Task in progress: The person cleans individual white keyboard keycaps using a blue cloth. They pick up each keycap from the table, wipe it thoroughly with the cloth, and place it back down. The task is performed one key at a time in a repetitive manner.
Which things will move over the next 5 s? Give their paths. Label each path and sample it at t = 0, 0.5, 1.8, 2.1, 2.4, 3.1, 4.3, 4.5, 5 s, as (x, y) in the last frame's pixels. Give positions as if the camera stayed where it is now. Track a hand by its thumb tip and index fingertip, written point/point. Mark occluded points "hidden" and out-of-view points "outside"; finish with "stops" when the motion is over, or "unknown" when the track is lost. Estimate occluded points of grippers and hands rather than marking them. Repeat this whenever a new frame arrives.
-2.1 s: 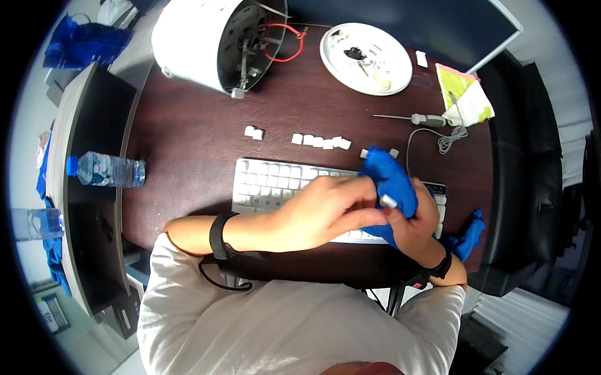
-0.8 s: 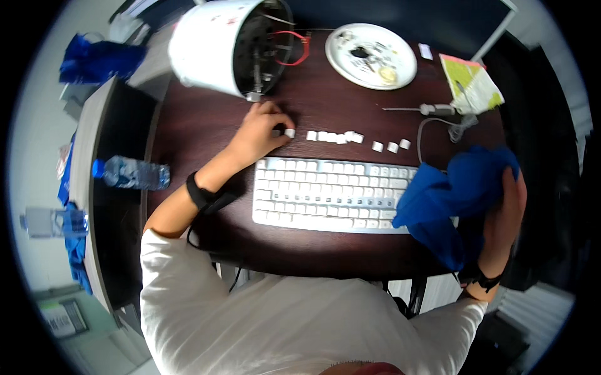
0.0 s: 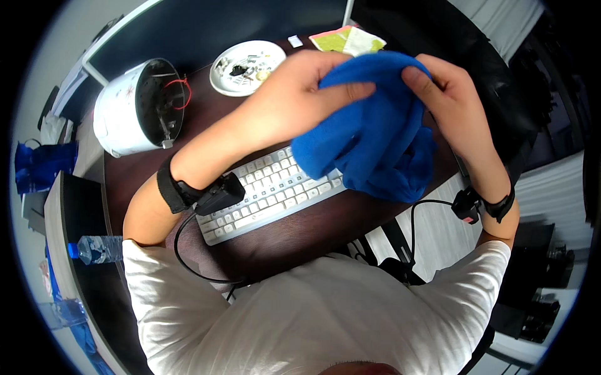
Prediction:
blue cloth: (376, 127) (393, 99) (451, 120) (444, 154) (434, 155) (414, 163) (316, 147) (310, 146) (315, 144)
white keycap: (223, 153) (223, 153) (223, 153) (223, 153) (223, 153) (223, 153) (223, 154) (235, 147) (272, 145)
left hand: (371, 99)/(375, 79) (460, 33)/(423, 25) (415, 78)/(422, 87) (447, 133)/(449, 110) (434, 135)/(436, 124) (394, 136)/(383, 156) (227, 158)/(222, 152) (244, 154)/(238, 145) (282, 154)/(277, 147)
right hand: (403, 78)/(391, 83) (388, 149)/(394, 123) (514, 97)/(494, 91) (437, 150)/(458, 71) (434, 100)/(432, 115) (399, 139)/(394, 115) (296, 147)/(302, 143) (292, 144)/(296, 137) (293, 148)/(290, 134)

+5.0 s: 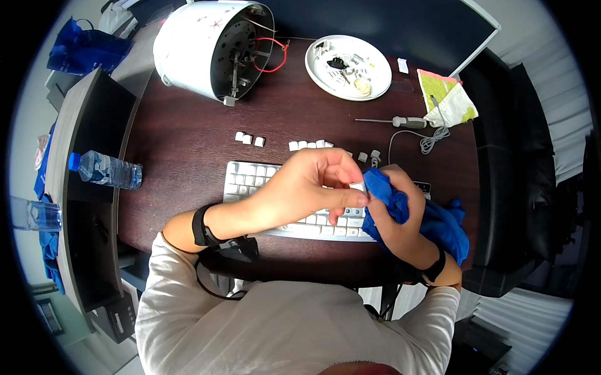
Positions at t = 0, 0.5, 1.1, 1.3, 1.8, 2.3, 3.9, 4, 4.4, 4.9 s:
blue cloth: (394, 204) (375, 199) (378, 196) (387, 181) (374, 196) (376, 201) (378, 198) (378, 197) (382, 189) (383, 193)
white keycap: (358, 187) (357, 180) (356, 174) (362, 170) hidden hidden hidden hidden (360, 173) (362, 177)
left hand: (362, 200)/(359, 188) (360, 191)/(351, 189) (356, 181)/(353, 180) (353, 171)/(358, 169) (353, 192)/(359, 187) (353, 200)/(355, 195) (353, 193)/(358, 192) (353, 193)/(358, 193) (358, 180)/(361, 175) (361, 182)/(364, 183)
right hand: (370, 194)/(376, 180) (349, 198)/(364, 185) (363, 192)/(376, 183) (382, 176)/(392, 168) (353, 200)/(358, 174) (355, 205)/(362, 183) (359, 200)/(366, 181) (359, 200)/(365, 182) (368, 188)/(376, 172) (362, 190)/(372, 168)

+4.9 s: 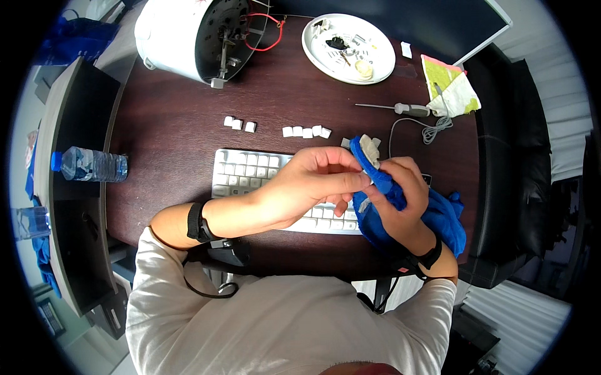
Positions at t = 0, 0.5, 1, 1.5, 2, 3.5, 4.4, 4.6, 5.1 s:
blue cloth: (387, 189) (382, 190) (379, 198) (382, 192) (373, 196) (416, 184) (467, 204) (465, 216) (506, 246)
white keycap: (368, 176) (364, 176) (361, 173) hidden hidden (354, 159) (446, 216) (452, 217) (405, 143)
left hand: (365, 179)/(367, 178) (359, 182)/(363, 181) (356, 185)/(357, 181) (359, 190)/(364, 185) (359, 192)/(359, 192) (351, 171)/(357, 157) (447, 222)/(445, 213) (448, 222)/(451, 211) (402, 153)/(415, 128)
right hand: (363, 185)/(376, 162) (362, 191)/(378, 174) (370, 198)/(386, 189) (362, 194)/(377, 173) (358, 196)/(369, 179) (439, 121)/(426, 115) (501, 202)/(496, 183) (541, 208)/(537, 199) unknown

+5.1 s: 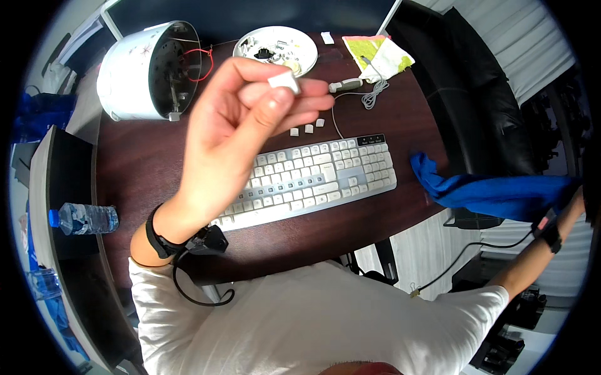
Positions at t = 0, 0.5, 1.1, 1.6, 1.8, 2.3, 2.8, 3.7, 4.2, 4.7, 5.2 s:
blue cloth: (480, 163) (525, 175) (346, 130) (359, 87) (359, 82) (370, 74) (444, 106) (461, 80) (523, 123) (518, 168) (464, 73)
white keycap: (284, 82) (263, 99) (291, 131) (300, 137) (301, 134) (305, 141) hidden hidden hidden hidden (297, 135)
left hand: (278, 86)/(292, 73) (254, 100)/(268, 94) (291, 137)/(299, 122) (298, 143)/(306, 128) (301, 141)/(306, 126) (307, 150)/(311, 134) (394, 222)/(398, 202) (405, 244)/(404, 240) (401, 236)/(403, 233) (376, 233)/(376, 235) (304, 152)/(310, 124)

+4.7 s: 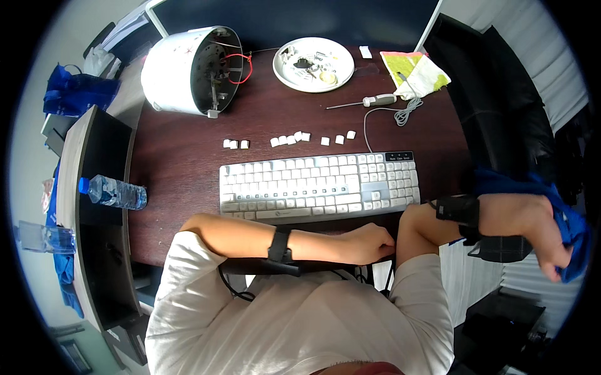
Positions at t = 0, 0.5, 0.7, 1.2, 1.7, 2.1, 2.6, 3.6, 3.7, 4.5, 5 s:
blue cloth: (540, 195) (479, 88) (349, 99) (299, 119) (311, 110) (314, 110) (308, 104) (405, 88) (427, 89) (443, 83) (371, 106)
white keycap: hidden (315, 139) (292, 125) (273, 109) (252, 91) (262, 92) (260, 89) (253, 113) (251, 126) hidden hidden
left hand: (392, 249)/(392, 251) (325, 158)/(334, 133) (302, 145)/(312, 120) (283, 122)/(300, 112) (292, 116)/(310, 97) (284, 111)/(301, 96) (284, 116)/(289, 97) (257, 124)/(257, 119) (251, 134)/(252, 128) (271, 146)/(271, 132) (288, 154)/(292, 81)
right hand: (553, 234)/(558, 242) (485, 93)/(512, 83) (356, 102)/(351, 81) (300, 128)/(291, 104) (311, 120)/(305, 100) (313, 111)/(314, 98) (297, 118)/(299, 94) (415, 81)/(439, 74) (452, 78)/(476, 73) (458, 77)/(484, 69) (372, 84)/(381, 86)

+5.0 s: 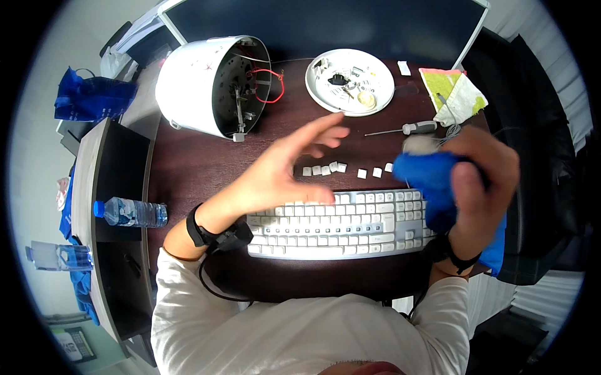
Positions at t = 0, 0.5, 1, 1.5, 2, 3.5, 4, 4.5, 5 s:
blue cloth: (437, 183) (484, 219) (486, 222) (485, 218) (482, 215) (435, 144) (427, 137) (377, 182) (372, 187)
white keycap: (307, 172) (307, 172) (307, 172) (307, 172) (307, 172) (308, 171) (320, 174) (350, 182) (349, 192)
left hand: (332, 214)/(336, 115) (352, 299)/(405, 122) unknown
right hand: (443, 158)/(451, 156) (381, 204)/(388, 192) (385, 208)/(383, 189) (371, 215)/(388, 208) (363, 215)/(381, 206) (446, 156)/(452, 101) (434, 145)/(438, 105) (373, 203)/(366, 174) (369, 211)/(366, 188)

